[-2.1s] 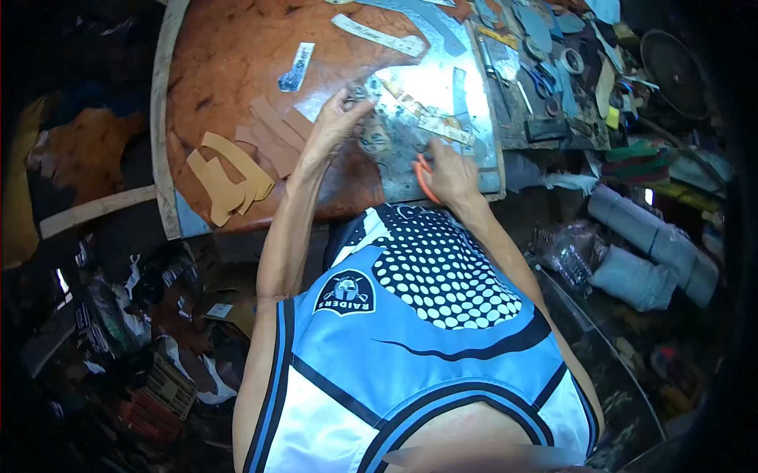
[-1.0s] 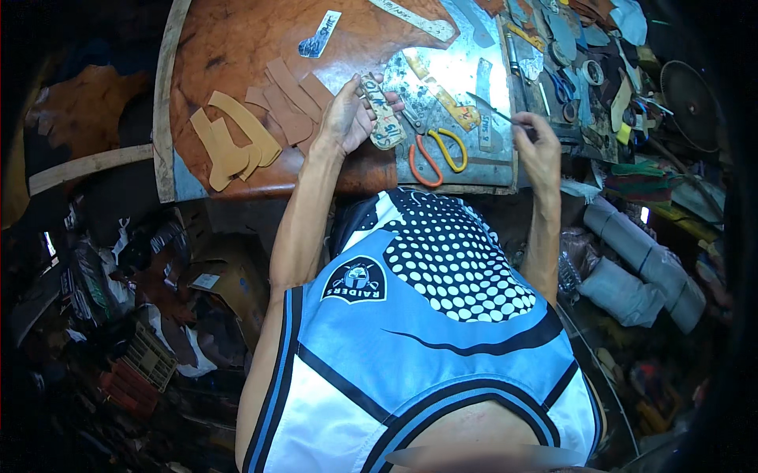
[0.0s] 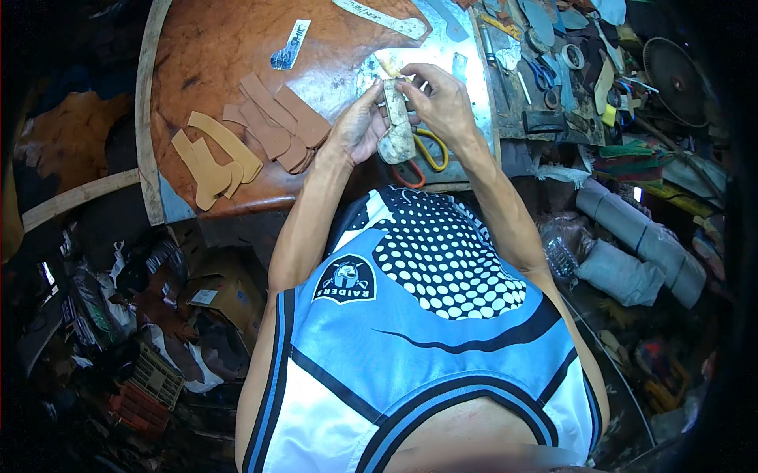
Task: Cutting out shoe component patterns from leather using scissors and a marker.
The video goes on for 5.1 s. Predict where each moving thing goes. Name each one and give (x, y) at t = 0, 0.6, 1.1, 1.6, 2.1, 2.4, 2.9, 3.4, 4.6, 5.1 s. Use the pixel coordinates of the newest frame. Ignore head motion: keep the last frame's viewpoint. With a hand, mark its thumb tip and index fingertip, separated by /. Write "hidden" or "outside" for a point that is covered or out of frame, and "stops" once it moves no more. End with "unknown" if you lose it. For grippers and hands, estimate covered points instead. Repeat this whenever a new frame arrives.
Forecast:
orange and yellow handled scissors: (419, 156) (419, 156) (419, 156) (419, 156) (419, 156) (419, 156) (419, 156) (419, 156) (406, 144) (409, 144)
short pale stained template: (397, 122) (390, 111) (393, 106) (390, 103) (387, 102) (389, 104) (390, 103) (396, 96) (355, 110) (353, 108)
left hand: (375, 79)/(404, 83) (377, 78)/(390, 71) (389, 82)/(398, 71) (388, 81)/(398, 73) (382, 79)/(390, 67) (388, 81)/(395, 70) (390, 80)/(398, 70) (392, 84)/(403, 73) (355, 90)/(366, 88) (353, 90)/(361, 86)
right hand: (404, 87)/(406, 72) (414, 135)/(406, 133) (417, 132)/(409, 134) unknown

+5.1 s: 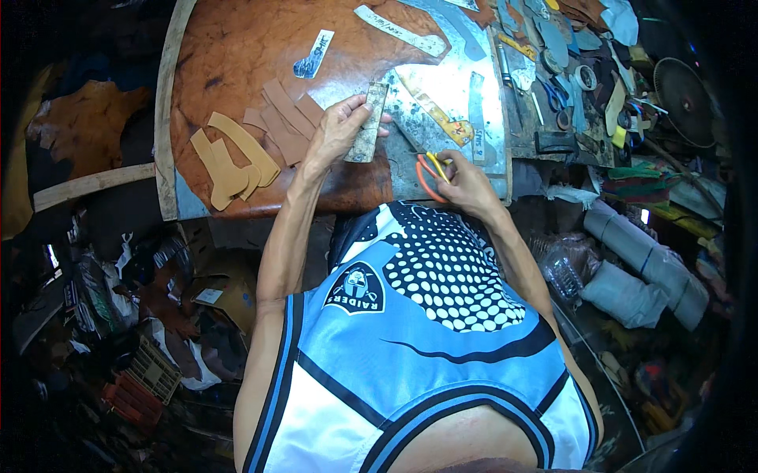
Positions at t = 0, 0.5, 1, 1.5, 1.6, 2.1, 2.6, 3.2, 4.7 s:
orange and yellow handled scissors: (424, 161) (464, 171) (442, 161) (440, 162) (440, 163) (440, 163) (439, 162) (440, 161) (449, 157)
short pale stained template: (370, 122) (360, 129) (361, 133) (360, 136) (360, 137) (360, 136) (360, 136) (363, 133) (398, 127)
left hand: (371, 104)/(379, 100) (387, 111)/(387, 117) (398, 115)/(401, 114) (395, 117)/(401, 113) (395, 116)/(401, 112) (395, 118)/(403, 108) (397, 117)/(406, 110) (399, 118)/(406, 112) (400, 110)/(402, 103)
right hand: (441, 182)/(443, 159) (456, 182)/(443, 162) (426, 175)/(424, 155) (425, 179)/(422, 152) (424, 178)/(421, 152) (424, 177)/(420, 156) (422, 170)/(424, 158) (428, 170)/(429, 157) (429, 101)/(423, 101)

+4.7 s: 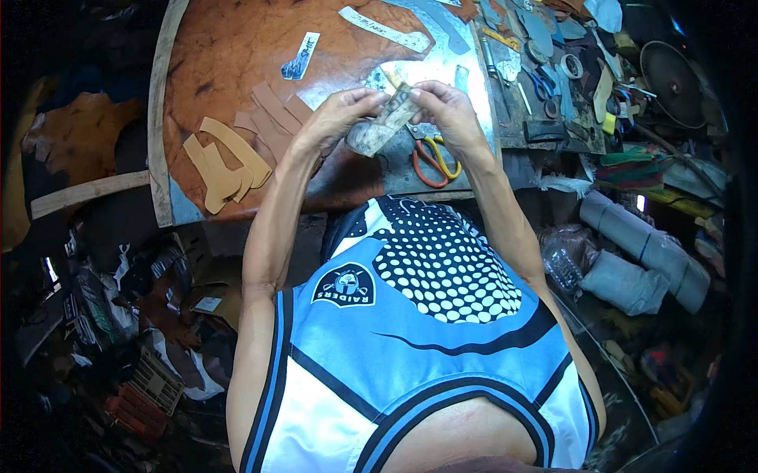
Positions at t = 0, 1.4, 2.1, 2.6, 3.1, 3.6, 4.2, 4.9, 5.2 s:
small template with blue lettering: hidden (274, 90) (346, 91) (283, 37) (257, 35) stops
short pale stained template: (384, 122) (418, 170) (421, 166) (416, 178) (416, 165) (418, 133) (344, 115) (438, 81) (438, 81)
long curved yellow and cream template: (392, 78) (392, 78) (392, 78) (392, 78) (392, 78) (392, 78) (408, 109) (462, 110) (449, 107)
left hand: (384, 105)/(386, 99) (315, 85)/(330, 80) (321, 96)/(315, 80) (267, 62)/(255, 56) (302, 72)/(291, 60) (402, 136)/(398, 111) (336, 121)/(333, 112) (423, 117)/(425, 105) (432, 140)/(438, 125)
right hand: (412, 94)/(406, 94) (446, 147)/(438, 141) (448, 146)/(441, 140) (441, 153)/(432, 149) (444, 145)/(435, 140) (446, 117)/(437, 106) (430, 132)/(435, 117) (470, 141)/(467, 135) (443, 152)/(461, 139)

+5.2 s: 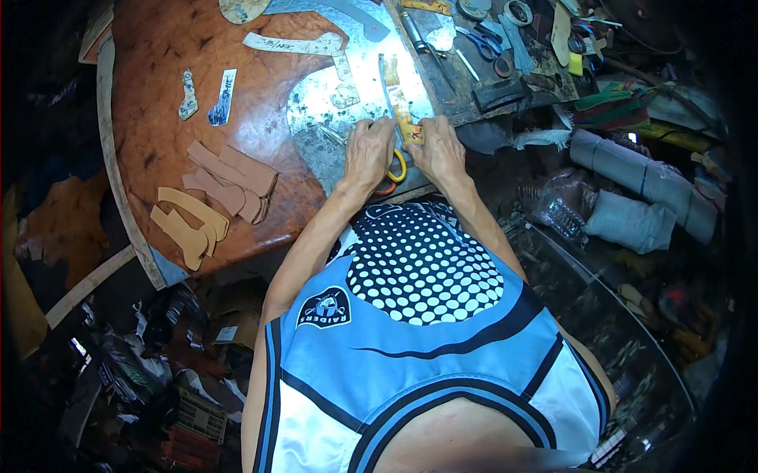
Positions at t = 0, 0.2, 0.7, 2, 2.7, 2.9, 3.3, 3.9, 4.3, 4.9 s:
orange and yellow handled scissors: (388, 169) (388, 169) (388, 169) (429, 146) (437, 86) stops
long curved yellow and cream template: (399, 101) (398, 103) (319, 95) (369, 123) (381, 124) (378, 125) (379, 117) (380, 122) (376, 124) (384, 124)
curved blue-grey strip template: (386, 95) (381, 95) (320, 86) hidden hidden hidden hidden hidden hidden hidden
left hand: (393, 137)/(395, 121) (397, 133)/(397, 116) (366, 103)/(376, 95) (345, 142)/(346, 139) (343, 165)/(329, 137) (344, 167)/(335, 143) (347, 165)/(344, 153) (375, 157)/(363, 136) (379, 163)/(365, 142) (382, 164)/(368, 141)
right hand: (409, 146)/(424, 128) (413, 141)/(431, 122) (394, 132)/(396, 121) (426, 153)/(430, 124) (427, 146)/(427, 119) (434, 146)/(434, 121) (437, 142)/(435, 120) (436, 169)/(434, 150) stops

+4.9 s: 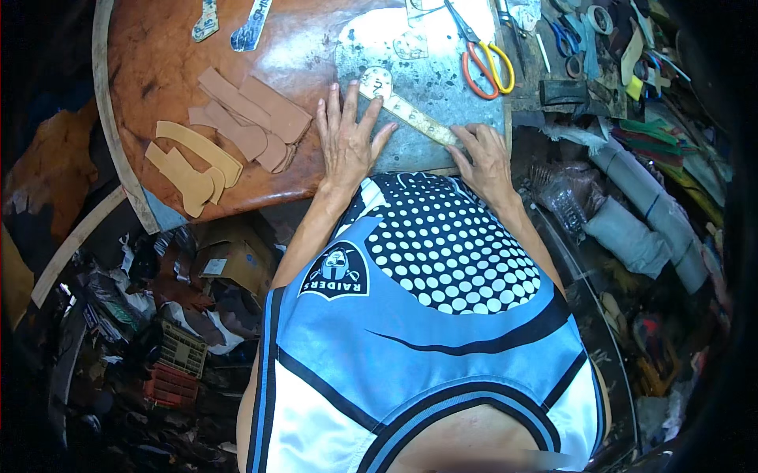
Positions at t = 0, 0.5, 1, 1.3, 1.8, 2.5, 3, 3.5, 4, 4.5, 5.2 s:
long curved yellow and cream template: (407, 111) (410, 118) (405, 124) (403, 124) (402, 124) (403, 126) (406, 122) (410, 127) (414, 128) (412, 125) hidden
dark handled craft knife: hidden hidden hidden hidden hidden hidden hidden (515, 44) (446, 83) (474, 100) (392, 102)
left hand: (392, 129)/(380, 100) (392, 124)/(373, 99) (387, 126)/(370, 101) (385, 127)/(367, 101) (386, 130)/(367, 106) (391, 132)/(373, 104) (394, 125)/(377, 102) (393, 125)/(384, 113) (398, 122)/(386, 112) (388, 112)/(382, 115) (438, 59)/(407, 50)
right hand: (453, 149)/(456, 129) (456, 157)/(470, 135) (456, 164)/(467, 145) (455, 165)/(466, 145) (458, 164)/(466, 148) (458, 165)/(466, 148) (456, 161)/(465, 147) (507, 53)/(517, 52) (422, 87)/(420, 74) (437, 97)/(432, 86) (374, 105)/(362, 89)

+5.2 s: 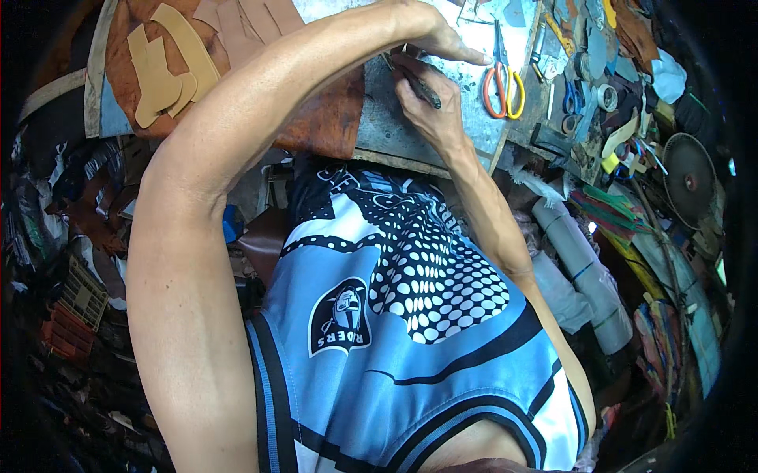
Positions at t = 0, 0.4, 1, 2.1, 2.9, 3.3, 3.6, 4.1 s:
long curved yellow and cream template: hidden hidden hidden (408, 79) (419, 97) (421, 102) (427, 114) (430, 120)
dark handled craft knife: (418, 85) (416, 88) (417, 84) (433, 114) (452, 133) (458, 135) (466, 143) (481, 160)
left hand: (486, 66)/(448, 47) (492, 74)/(451, 46) (498, 74)/(453, 49) (476, 72)/(443, 54) (412, 68)/(409, 66) (427, 106)/(414, 75) (425, 109)/(410, 75) (422, 108)/(407, 75)
right hand: (402, 79)/(398, 58) (399, 81)/(397, 59) (400, 79)/(398, 60) (418, 107)/(418, 95) (436, 128)/(434, 117) (441, 131)/(439, 120) (449, 140)/(448, 131) (461, 152)/(458, 145)

